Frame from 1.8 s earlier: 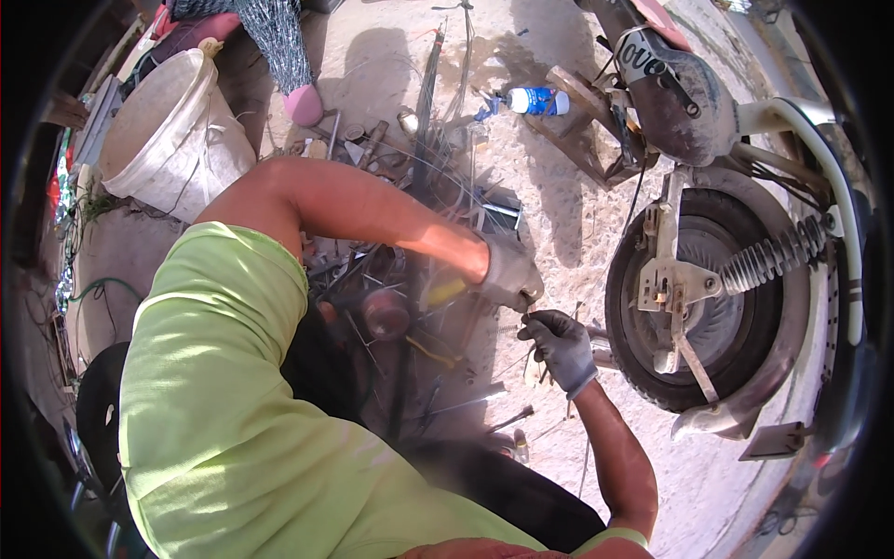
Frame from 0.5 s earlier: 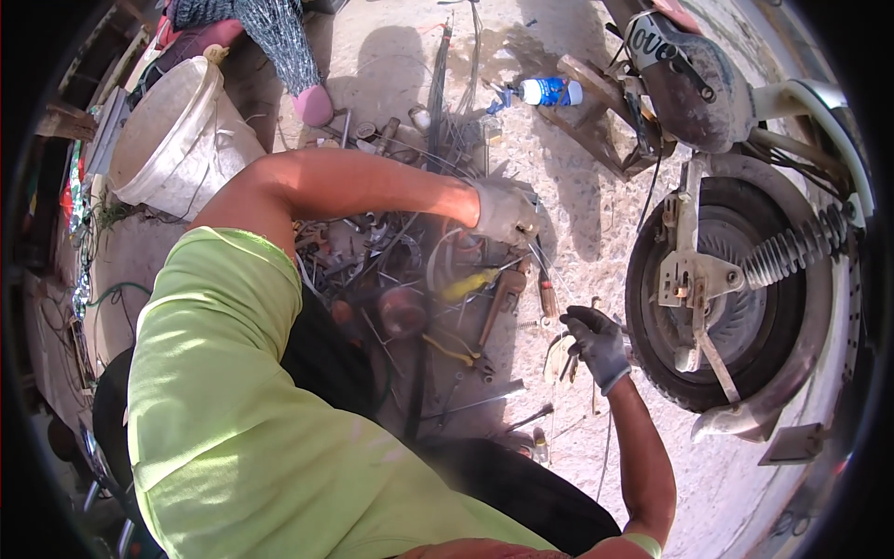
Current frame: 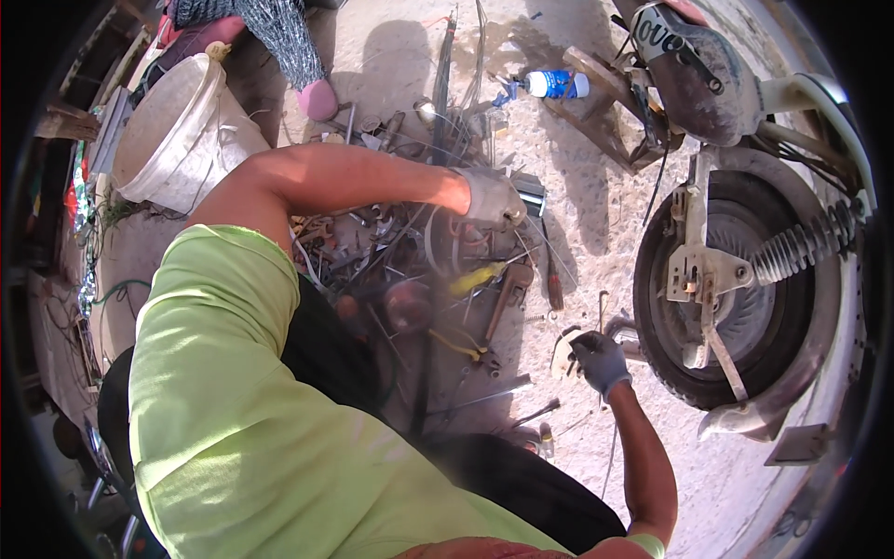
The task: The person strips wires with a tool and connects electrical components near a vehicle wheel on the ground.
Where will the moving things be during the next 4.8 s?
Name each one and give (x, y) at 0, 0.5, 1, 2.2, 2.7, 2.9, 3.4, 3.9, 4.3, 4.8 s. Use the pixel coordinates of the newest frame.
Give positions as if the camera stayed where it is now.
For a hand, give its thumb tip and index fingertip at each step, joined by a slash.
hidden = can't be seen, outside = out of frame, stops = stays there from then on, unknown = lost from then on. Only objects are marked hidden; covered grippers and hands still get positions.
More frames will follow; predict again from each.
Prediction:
thin steel brake cable with black housing: (654, 193) (654, 193) (654, 193) (654, 193) (534, 256) (526, 287) (513, 305) (533, 323) (527, 266) (570, 232)
loose silver wire: (538, 252) (551, 301) (540, 245) (478, 154) (456, 155) (446, 155) stops
left hand: (504, 226)/(507, 219) (527, 277)/(526, 269) (506, 214)/(509, 211) (463, 135)/(463, 126) (528, 197)/(533, 187) (538, 287)/(544, 276) (532, 321)/(539, 296) (578, 333)/(585, 322) (579, 222)/(570, 240) (587, 196)/(580, 223)
right hand: (575, 344)/(573, 345) (572, 303)/(567, 296) (581, 348)/(578, 349) (569, 344)/(560, 346) (579, 301)/(570, 298) (564, 295)/(550, 296) (552, 314)/(541, 311) (532, 329)/(518, 326) (563, 318)/(555, 314) (588, 316)/(577, 300)

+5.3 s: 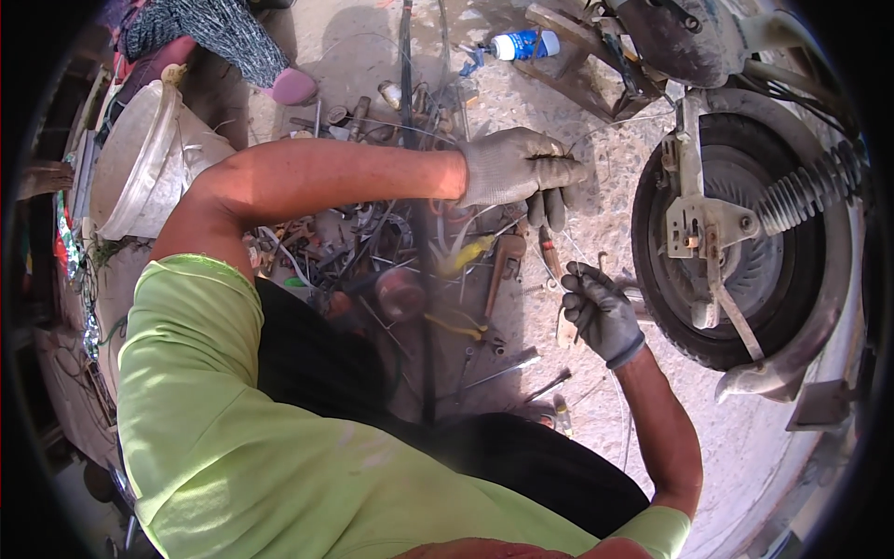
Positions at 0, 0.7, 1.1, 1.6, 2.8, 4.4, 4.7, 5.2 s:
thin steel brake cable with black housing: (562, 210) (565, 230) (565, 270) (582, 257) (602, 231) (616, 238) (637, 230) (637, 133)
left hand: (582, 169)/(572, 201) (580, 205)/(568, 231) (564, 298)/(573, 284) (595, 237)/(584, 238) (620, 188)/(614, 191) (651, 165)/(635, 181) (668, 162)/(663, 174) (613, 22)/(619, 39)
right hand: (589, 279)/(574, 267) (578, 276)/(563, 268) (577, 291)/(563, 295) (573, 335)/(561, 339) (564, 350)/(556, 355) (550, 384)/(537, 381) (570, 347)/(557, 345) (614, 276)/(599, 273)

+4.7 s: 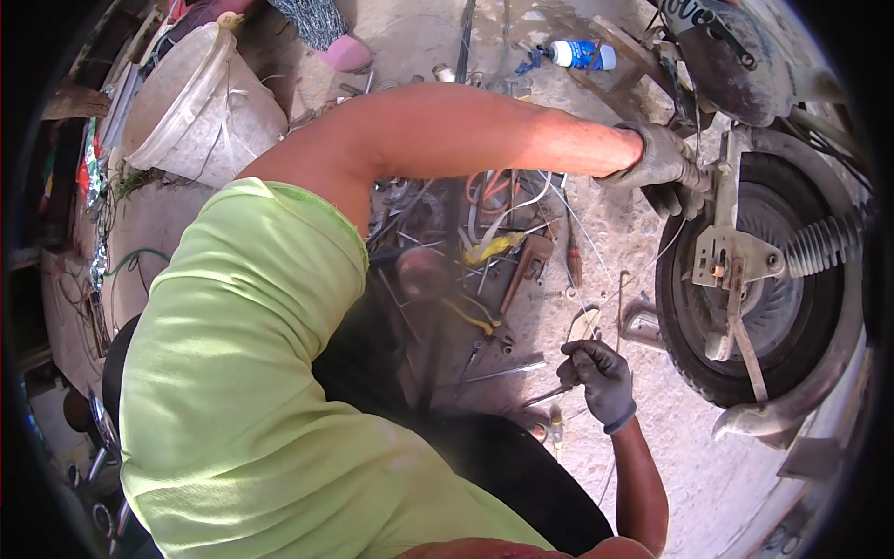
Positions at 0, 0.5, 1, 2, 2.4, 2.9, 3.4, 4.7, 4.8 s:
thin steel brake cable with black housing: (662, 252) (677, 157) (668, 101) (659, 94) (661, 117) (659, 110) (660, 106) (672, 110) (672, 108)
left hand: (704, 187)/(697, 199) (671, 45)/(675, 62) (645, 15)/(653, 34) outside/(641, 14) outside/(613, 5) outside outside outside outside
right hand: (579, 355)/(566, 351) (633, 293)/(619, 288) (664, 202)/(648, 185) (675, 174)/(663, 151) (684, 163)/(677, 147) (665, 145)/(658, 128) (665, 143)/(658, 128) (690, 162)/(688, 154) (688, 165)/(687, 158)

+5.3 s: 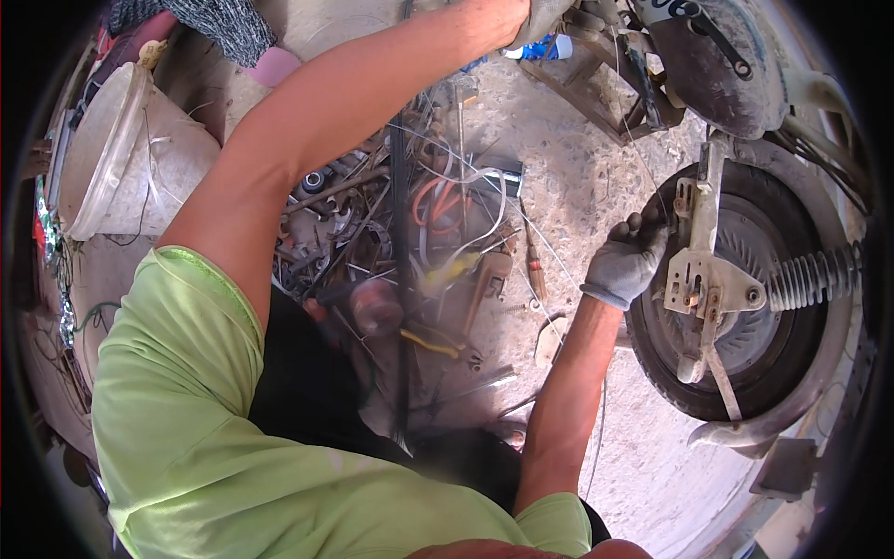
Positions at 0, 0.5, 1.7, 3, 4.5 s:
thin steel brake cable with black housing: (636, 147) (636, 160) (654, 184) (647, 268) (644, 278)
left hand: outside/(622, 7) (630, 8)/(634, 30) (668, 60)/(667, 81) (679, 160)/(673, 163) (678, 178)/(671, 190)
right hand: (669, 233)/(666, 217) (672, 241)/(671, 227) (641, 264)/(623, 255) (556, 387)/(558, 392) (551, 389)/(555, 392)

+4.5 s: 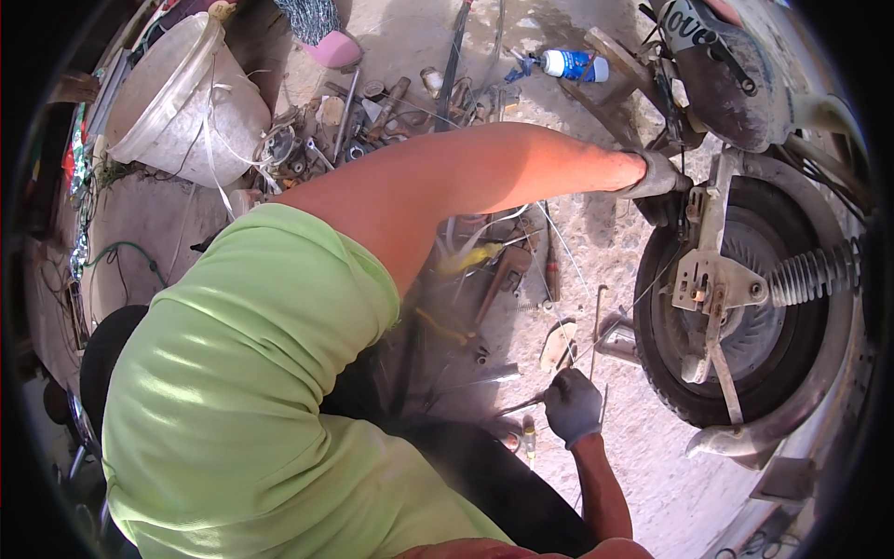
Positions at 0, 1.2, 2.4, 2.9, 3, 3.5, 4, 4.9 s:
thin steel brake cable with black housing: (654, 282) (670, 266) (661, 193) (624, 149) stops
left hand: (691, 191)/(685, 204) (664, 153)/(672, 146) (659, 141)/(664, 164) (625, 90)/(621, 112) (620, 92)/(615, 112) (624, 106)/(622, 127) (615, 103)/(616, 125) (622, 119)/(622, 135)
right hand: (553, 387)/(557, 391) (552, 379)/(552, 382) (564, 372)/(561, 373) (549, 363)/(543, 340) (604, 380)/(641, 320) unknown

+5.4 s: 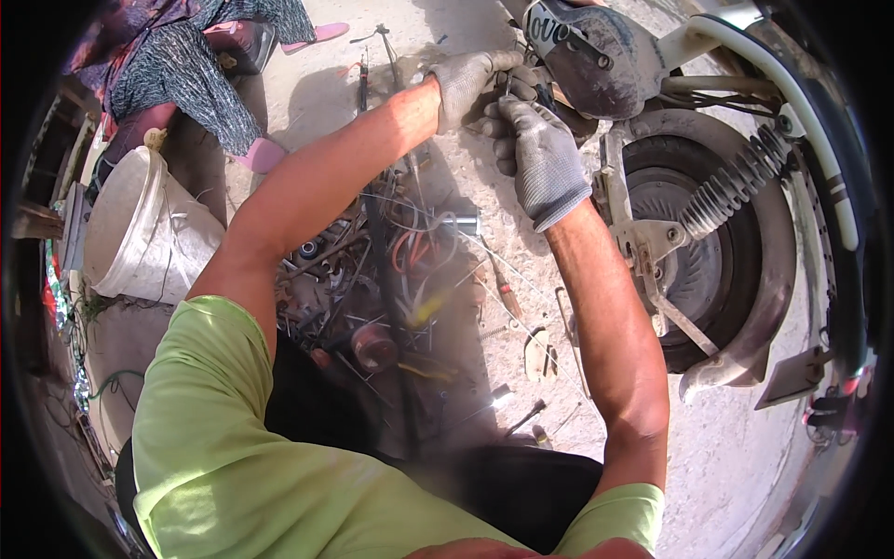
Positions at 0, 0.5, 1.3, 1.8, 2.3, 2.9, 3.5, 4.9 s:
thin steel brake cable with black housing: (508, 87) (493, 222) (469, 246) (592, 240) (527, 230) (598, 220) (598, 239) (535, 236)
left hand: (517, 64)/(532, 88) (514, 179)/(513, 186) (515, 190)/(513, 210) (592, 195)/(592, 220) (543, 164)/(545, 183) (606, 157)/(608, 169) (599, 174)/(599, 184) (533, 277)/(529, 293)
right hand: (514, 109)/(494, 119) (489, 221)/(478, 228) (474, 278)/(457, 285) (595, 296)/(575, 297) (537, 282)/(512, 283) (621, 316)/(605, 309) (605, 314)/(596, 313) (527, 324)/(517, 314)

